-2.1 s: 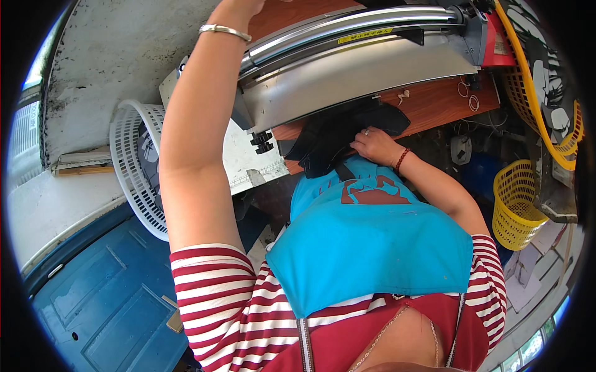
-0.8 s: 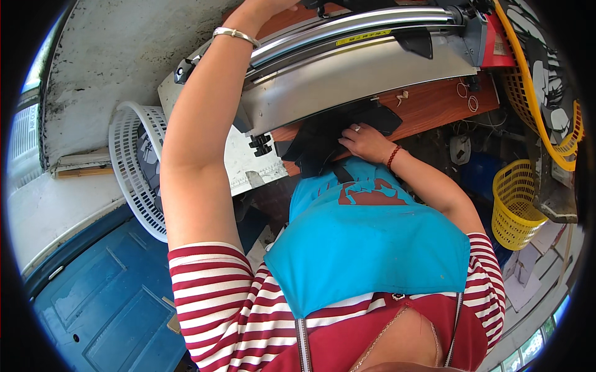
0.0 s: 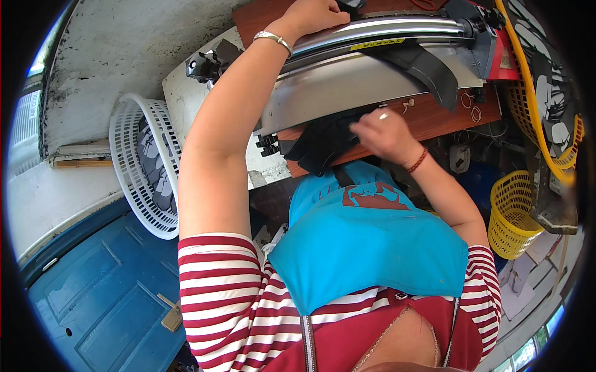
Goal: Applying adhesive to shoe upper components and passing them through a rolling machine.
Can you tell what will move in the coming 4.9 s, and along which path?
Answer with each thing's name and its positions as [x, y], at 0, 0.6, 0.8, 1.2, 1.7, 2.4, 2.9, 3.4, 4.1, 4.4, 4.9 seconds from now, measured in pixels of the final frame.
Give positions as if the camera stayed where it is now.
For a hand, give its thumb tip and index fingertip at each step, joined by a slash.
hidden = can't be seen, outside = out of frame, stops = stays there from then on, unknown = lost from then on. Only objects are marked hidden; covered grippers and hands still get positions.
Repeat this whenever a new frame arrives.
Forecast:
bunch of black and grey shoe uppers: [348, 7] outside outside [330, 10] [330, 7] [337, 8] [337, 5] [332, 5] outside [343, 9] [354, 6]
black shoe upper piece: [412, 61] outside hidden hidden hidden hidden hidden hidden hidden hidden hidden
black shoe upper piece with grey patch: [333, 133] [351, 137] [381, 75] [379, 100] [456, 116] [445, 120] [446, 118] [445, 114] [443, 61] [407, 84] [417, 55]
left hand: [341, 21]/[330, 24] outside [324, 9]/[332, 7] [332, 24]/[323, 27] [331, 20]/[322, 28] [332, 15]/[322, 24] [335, 19]/[323, 25] [336, 18]/[328, 24] [343, 12]/[339, 13] [355, 20]/[339, 25] [345, 3]/outside
right hand: [361, 136]/[354, 128] [398, 156]/[393, 145] [417, 99]/[412, 87] [349, 149]/[341, 142] [427, 127]/[443, 120] [441, 120]/[456, 127] [432, 118]/[448, 128] [429, 121]/[444, 129] [466, 134]/[469, 108] [441, 131]/[431, 110] [355, 138]/[342, 126]

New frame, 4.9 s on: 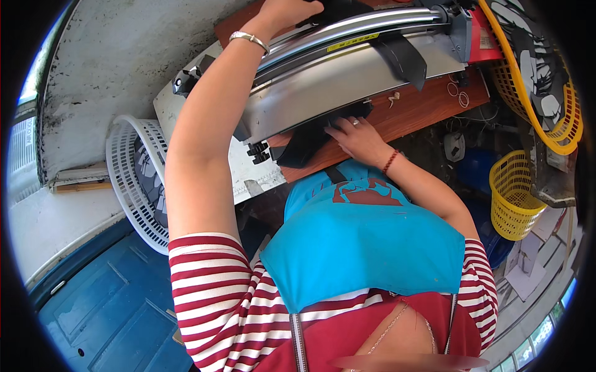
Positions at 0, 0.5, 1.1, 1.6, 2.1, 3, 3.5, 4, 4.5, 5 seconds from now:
bunch of black and grey shoe uppers: [326, 9] [293, 19] [306, 10] [296, 18] [295, 8] outside [69, 168] [154, 160] hidden hidden
black shoe upper piece: [319, 132] [320, 138] [356, 63] [365, 15] hidden hidden hidden hidden hidden hidden
black shoe upper piece: hidden hidden [312, 129] [312, 132] [358, 72] outside hidden hidden hidden hidden
small beige scrap: [394, 99] [394, 99] [394, 99] [394, 99] [394, 99] [394, 129] hidden hidden hidden hidden
left hand: [316, 7]/outside outside [315, 24]/[308, 31] outside [304, 26]/[297, 29] outside [57, 187]/[56, 189] [168, 175]/[163, 165] [123, 163]/[121, 153] [412, 113]/[419, 107]
right hand: [343, 138]/[329, 128] [345, 153]/[333, 146] [378, 92]/[369, 80] [320, 134]/[313, 128] [403, 103]/[392, 87] [395, 132]/[390, 128] [430, 150]/[427, 149] [437, 162]/[434, 158] [439, 94]/[437, 83] [464, 87]/[467, 82]

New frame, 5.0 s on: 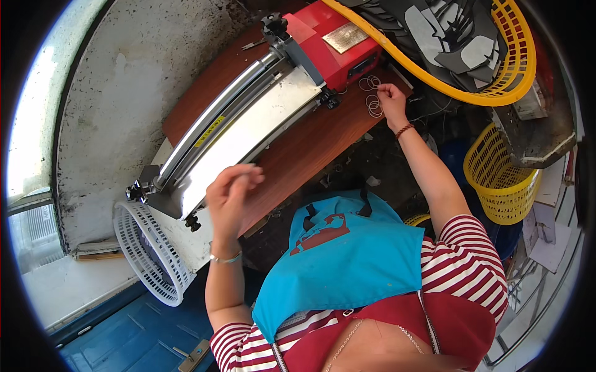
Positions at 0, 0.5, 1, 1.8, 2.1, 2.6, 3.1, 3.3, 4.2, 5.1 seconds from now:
left hand: [244, 176]/[251, 167] [398, 133]/[405, 119] [394, 143]/[391, 144] [411, 150]/[428, 155] [413, 146]/[430, 153] [424, 171]/[436, 170] [412, 146]/[439, 162] [412, 154]/[432, 150] [413, 186]/[426, 146] [391, 175]/[418, 138]
right hand: [374, 93]/[376, 85] [419, 118]/[410, 103] [413, 141]/[413, 120] [416, 145]/[409, 123] [416, 144]/[411, 128] [435, 147]/[426, 160] [415, 165]/[428, 144] [441, 164]/[442, 153] [419, 174]/[409, 157] [419, 159]/[414, 153]

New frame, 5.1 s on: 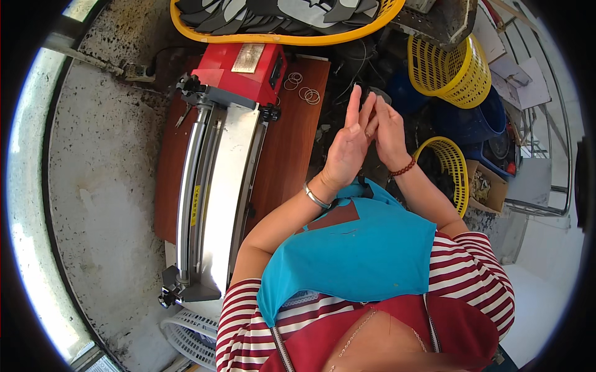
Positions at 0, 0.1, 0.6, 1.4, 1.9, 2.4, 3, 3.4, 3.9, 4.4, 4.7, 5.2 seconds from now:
left hand: [356, 126]/[357, 87] [343, 119]/[351, 83] [336, 117]/[349, 85] [325, 108]/[346, 81] [346, 123]/[351, 78] [345, 113]/[352, 84] [375, 121]/[382, 110] [339, 104]/[365, 95] [380, 127]/[373, 105] [372, 126]/[380, 131] [383, 155]/[386, 137] [376, 168]/[382, 139]
right hand: [371, 103]/[364, 103] [361, 115]/[368, 98] [371, 107]/[358, 111] [388, 102]/[380, 100] [374, 113]/[364, 111] [397, 97]/[382, 103] [421, 102]/[375, 81] [351, 143]/[350, 111] [361, 152]/[355, 128] [365, 164]/[354, 149] [371, 162]/[361, 151] [380, 147]/[373, 127]

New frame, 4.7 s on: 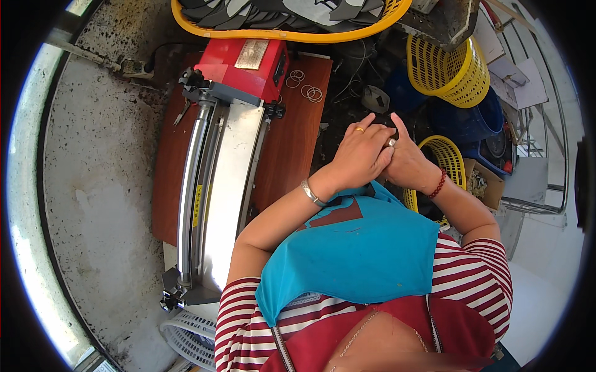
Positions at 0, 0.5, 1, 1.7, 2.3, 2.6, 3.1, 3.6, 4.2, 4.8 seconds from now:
thin stack of black and grey shoe uppers: [308, 10] [308, 10] [308, 10] [308, 10] [308, 10] [308, 10] [302, 15] outside outside hidden
left hand: [389, 153]/[391, 135] [381, 166]/[388, 138] [369, 167]/[394, 135] [371, 164]/[391, 131] [374, 154]/[386, 129] [369, 124]/[372, 117] [362, 101]/[365, 82] outside [351, 4]/[331, 2] [363, 1]/[348, 14]
right hand: [376, 160]/[366, 150] [387, 146]/[380, 126] [396, 122]/[384, 122] [394, 121]/[386, 128] [396, 122]/[393, 115] [374, 30]/[373, 23] [309, 20]/[314, 5] outside outside outside

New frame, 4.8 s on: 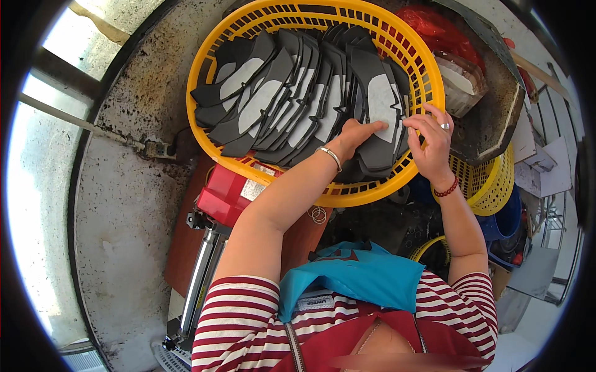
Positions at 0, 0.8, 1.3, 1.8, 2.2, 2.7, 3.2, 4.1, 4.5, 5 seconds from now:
thick stack of black and grey shoe uppers: [380, 108] [391, 105] [387, 108] [365, 92] [376, 120] [327, 301] [273, 313] [262, 315] [250, 329] [236, 342]
black shoe upper piece: hidden hidden hidden hidden hidden hidden hidden hidden [258, 313] [249, 328]
left hand: [386, 127]/[370, 130] [400, 127]/[378, 121] [394, 128]/[376, 126] [371, 110]/[379, 115] [378, 168]/[370, 114] [314, 306]/[308, 289] [275, 325]/[261, 313] [268, 320]/[265, 311] [272, 326]/[272, 318] [244, 339]/[241, 341]
right hand: [412, 130]/[408, 124] [412, 132]/[408, 127] [412, 135]/[408, 130] [413, 133]/[413, 118] [421, 193]/[428, 156] [341, 267]/[319, 261] [279, 290]/[263, 292] [279, 310]/[275, 312] [271, 326]/[262, 320] [265, 326]/[258, 327]

